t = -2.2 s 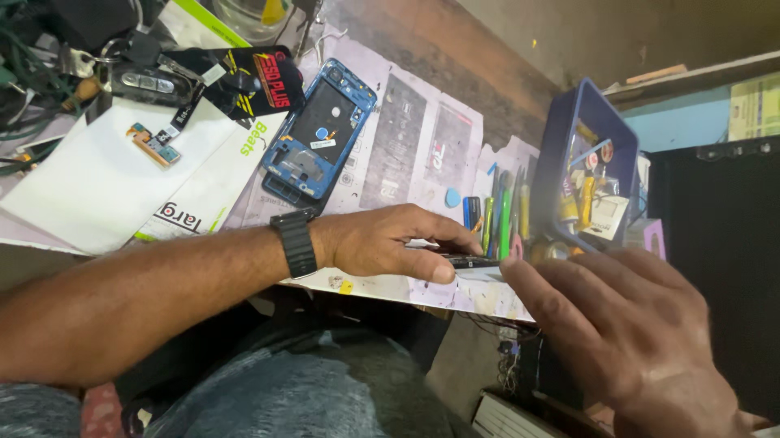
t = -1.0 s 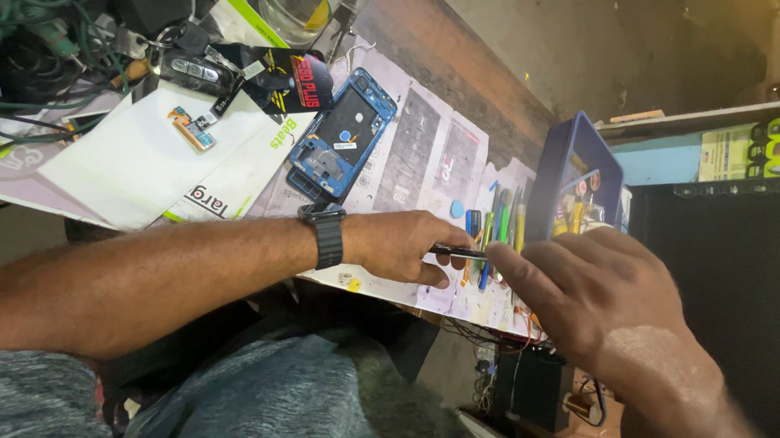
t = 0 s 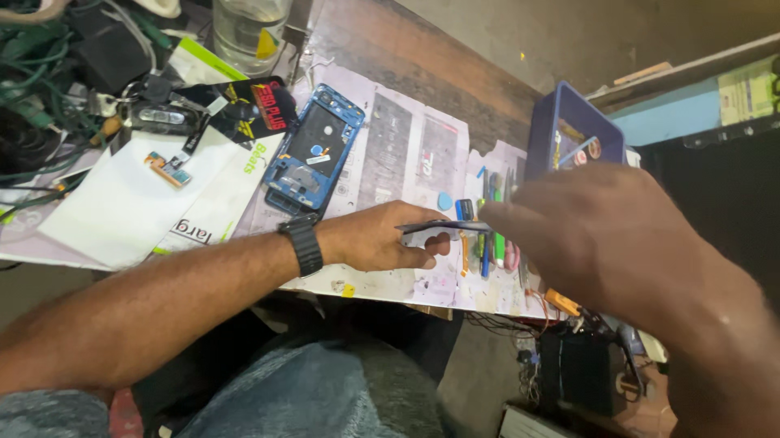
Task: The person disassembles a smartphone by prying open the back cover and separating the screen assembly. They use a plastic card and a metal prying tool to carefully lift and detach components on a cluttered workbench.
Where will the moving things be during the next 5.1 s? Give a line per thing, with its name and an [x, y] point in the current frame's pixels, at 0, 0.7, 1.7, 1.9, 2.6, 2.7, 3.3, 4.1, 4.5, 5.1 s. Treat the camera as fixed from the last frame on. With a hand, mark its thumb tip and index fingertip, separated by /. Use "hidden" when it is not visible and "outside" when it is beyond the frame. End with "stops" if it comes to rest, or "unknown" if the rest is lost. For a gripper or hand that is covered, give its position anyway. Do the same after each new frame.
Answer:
black smartphone: [420, 234] [420, 228] [416, 232] [416, 230] [413, 227] [415, 227] [414, 224] stops
purple plastic card with white back: [457, 225] [452, 218] [472, 150] [474, 150] [472, 151] [471, 150] [468, 154] stops
left hand: [430, 269]/[446, 246] [435, 260]/[448, 245] [418, 233]/[443, 225] [420, 227]/[445, 221] [427, 231]/[438, 219] [427, 231]/[439, 217] [429, 228]/[437, 216] [429, 224]/[437, 210] [430, 221]/[437, 208] [427, 222]/[433, 213]
right hand: [523, 223]/[486, 206] [504, 214]/[481, 202] [490, 156]/[489, 142] [491, 157]/[490, 146] [488, 162]/[483, 148] [487, 162]/[484, 150] [486, 168]/[485, 157] stops

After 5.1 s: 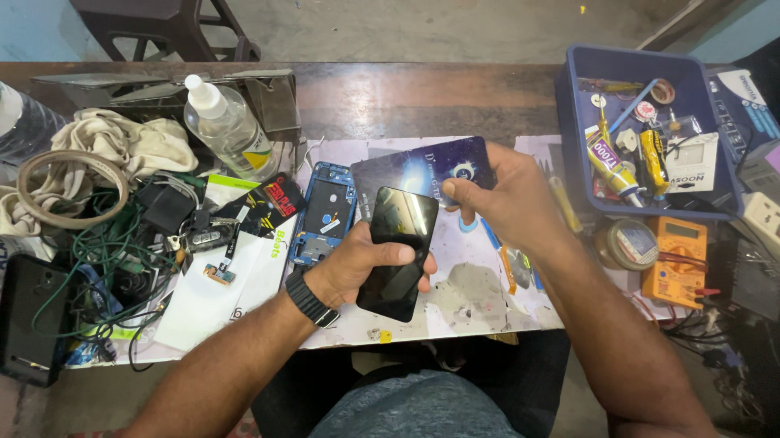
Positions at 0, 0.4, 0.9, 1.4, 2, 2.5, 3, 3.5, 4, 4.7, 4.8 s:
black smartphone: [397, 254] [396, 256] [395, 254] [391, 249] [396, 248] [398, 249] [401, 253] [400, 248] [395, 239] [388, 244] [391, 251]
purple plastic card with white back: [422, 179] [422, 180] [427, 175] [423, 176] [438, 175] [435, 185] [455, 199] [467, 199] [454, 175] [450, 185] [455, 193]
left hand: [410, 253]/[425, 241] [407, 254]/[424, 238] [409, 252]/[423, 235] [405, 247]/[425, 226] [381, 218]/[428, 226] [382, 208]/[433, 222] [396, 229]/[432, 251] [391, 221]/[432, 244] [369, 194]/[425, 207] [366, 196]/[422, 222] [370, 203]/[424, 227]
right hand: [444, 187]/[443, 175] [441, 190]/[443, 174] [443, 192]/[445, 180] [440, 197]/[441, 189] [461, 196]/[459, 182] [463, 209]/[453, 192] [483, 217]/[487, 191] [487, 221]/[487, 199] [472, 202]/[469, 188] [469, 206]/[462, 197] [470, 215]/[461, 202]

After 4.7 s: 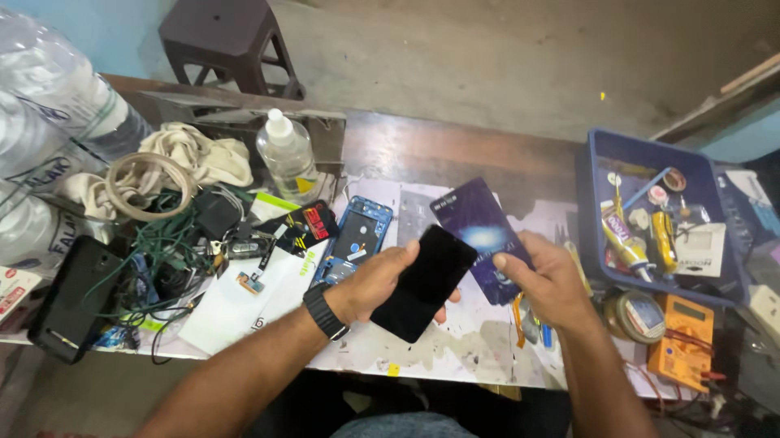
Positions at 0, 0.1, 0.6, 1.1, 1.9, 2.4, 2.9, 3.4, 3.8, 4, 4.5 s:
black smartphone: [423, 283] [425, 290] [428, 283] [430, 288] [430, 285] [435, 285] [465, 299] [455, 306] stops
purple plastic card with white back: [483, 240] [487, 247] [487, 237] [484, 244] [487, 239] [496, 246] [525, 295] [519, 312] [516, 312] [515, 312] [509, 316]
left hand: [411, 238]/[454, 269] [414, 245]/[456, 273] [412, 242]/[456, 266] [418, 245]/[457, 275] [416, 241]/[459, 265] [422, 253]/[462, 274] [447, 312]/[466, 293] [444, 325]/[461, 295] stops
right hand: [498, 261]/[492, 252] [498, 268]/[491, 257] [493, 257]/[488, 246] [492, 265]/[492, 259] [497, 258]/[492, 243] [508, 268]/[508, 254] [513, 294]/[515, 283] [518, 309]/[517, 300] stops

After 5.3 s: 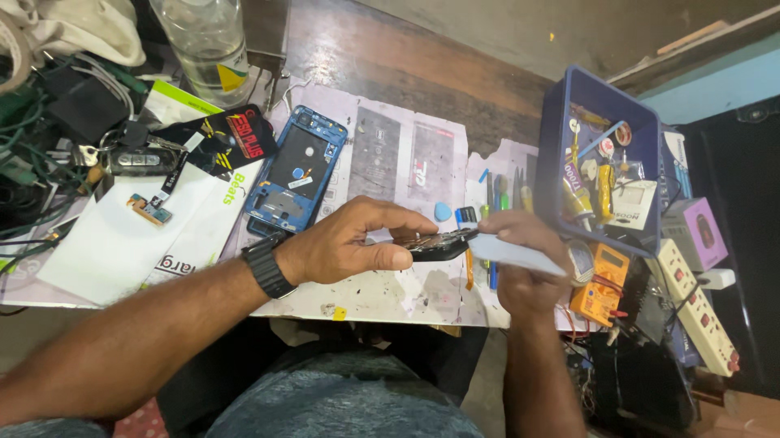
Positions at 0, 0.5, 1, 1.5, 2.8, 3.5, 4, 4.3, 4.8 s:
black smartphone: [424, 247] [424, 253] [425, 256] [422, 261] [425, 241] [425, 232] [423, 228] [405, 234] [392, 227]
purple plastic card with white back: [512, 253] [521, 262] [514, 271] [505, 277] [514, 242] [506, 227] [506, 221] [490, 210] [483, 199]
left hand: [409, 267]/[432, 230] [412, 278]/[433, 236] [410, 276]/[434, 245] [409, 290]/[431, 248] [407, 252]/[429, 234] [408, 241]/[429, 238] [406, 237]/[428, 235] [407, 225]/[419, 241] [394, 196]/[419, 230]
right hand: [501, 249]/[504, 235] [513, 266]/[505, 242] [513, 272]/[498, 251] [502, 275]/[494, 256] [487, 236]/[498, 230] [483, 235]/[494, 224] [483, 230]/[495, 214] [474, 226]/[493, 200] [476, 216]/[486, 190]

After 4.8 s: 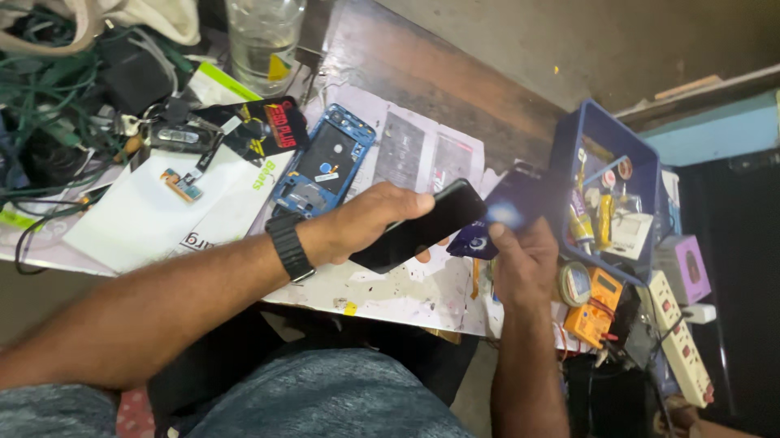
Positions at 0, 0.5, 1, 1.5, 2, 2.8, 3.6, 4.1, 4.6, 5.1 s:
black smartphone: [419, 227] [421, 226] [422, 228] [421, 226] [432, 236] [453, 219] [450, 232] stops
purple plastic card with white back: [506, 212] [515, 214] [519, 213] [513, 220] [538, 237] [432, 266] stops
left hand: [427, 198]/[442, 234] [420, 179]/[456, 213] [418, 176]/[458, 210] [418, 174]/[460, 209] [432, 206]/[452, 241] [444, 229]/[437, 244] [432, 245]/[435, 237] [431, 247]/[433, 236] [430, 250]/[430, 238] [438, 254]/[423, 241]
right hand: [495, 228]/[506, 205] [502, 226]/[512, 190] [509, 228]/[513, 188] [506, 234]/[505, 196] [529, 251]/[531, 219] [460, 232]/[486, 208] [457, 236]/[491, 223] [460, 234]/[492, 227] [461, 234]/[492, 234] [461, 233]/[493, 235]

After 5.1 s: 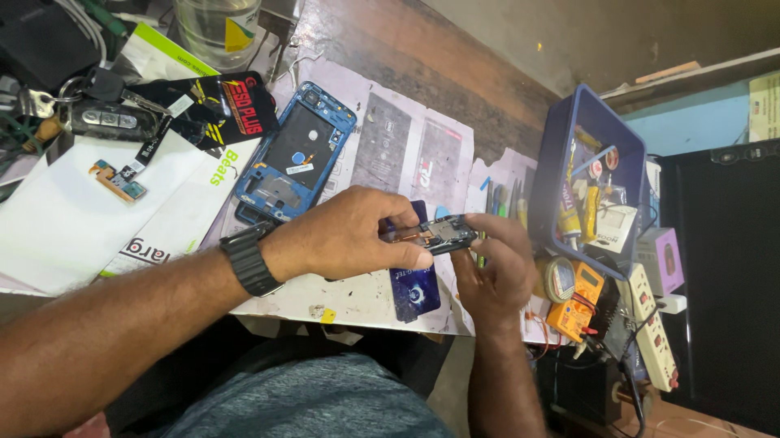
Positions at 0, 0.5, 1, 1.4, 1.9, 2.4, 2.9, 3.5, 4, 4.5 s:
black smartphone: [431, 236] [436, 235] [438, 229] [429, 225] [429, 221] [421, 228] [420, 226] [414, 225] [418, 233] [415, 238]
metal prying tool with blue handle: hidden hidden hidden [481, 246] [481, 246] [485, 244] [577, 253] [489, 246] [554, 294] [519, 297]
orange flex cable: [461, 281] [461, 281] [461, 281] [461, 281] [461, 281] [449, 273] [381, 293] stops
left hand: [421, 264]/[405, 245] [423, 259]/[413, 240] [418, 250]/[415, 233] [418, 244]/[414, 228] [416, 242]/[408, 228] [417, 238]/[409, 236] [418, 233]/[408, 237] [420, 227]/[405, 235] [420, 238]/[406, 243] [422, 244]/[405, 248]
right hand: [446, 236]/[483, 243] [444, 239]/[484, 247] [458, 240]/[500, 237] [491, 258]/[499, 246] [460, 243]/[476, 208] [482, 223]/[502, 191] [588, 239]/[586, 221] [473, 242]/[486, 231] [525, 271]/[530, 261] [502, 279]/[501, 268]

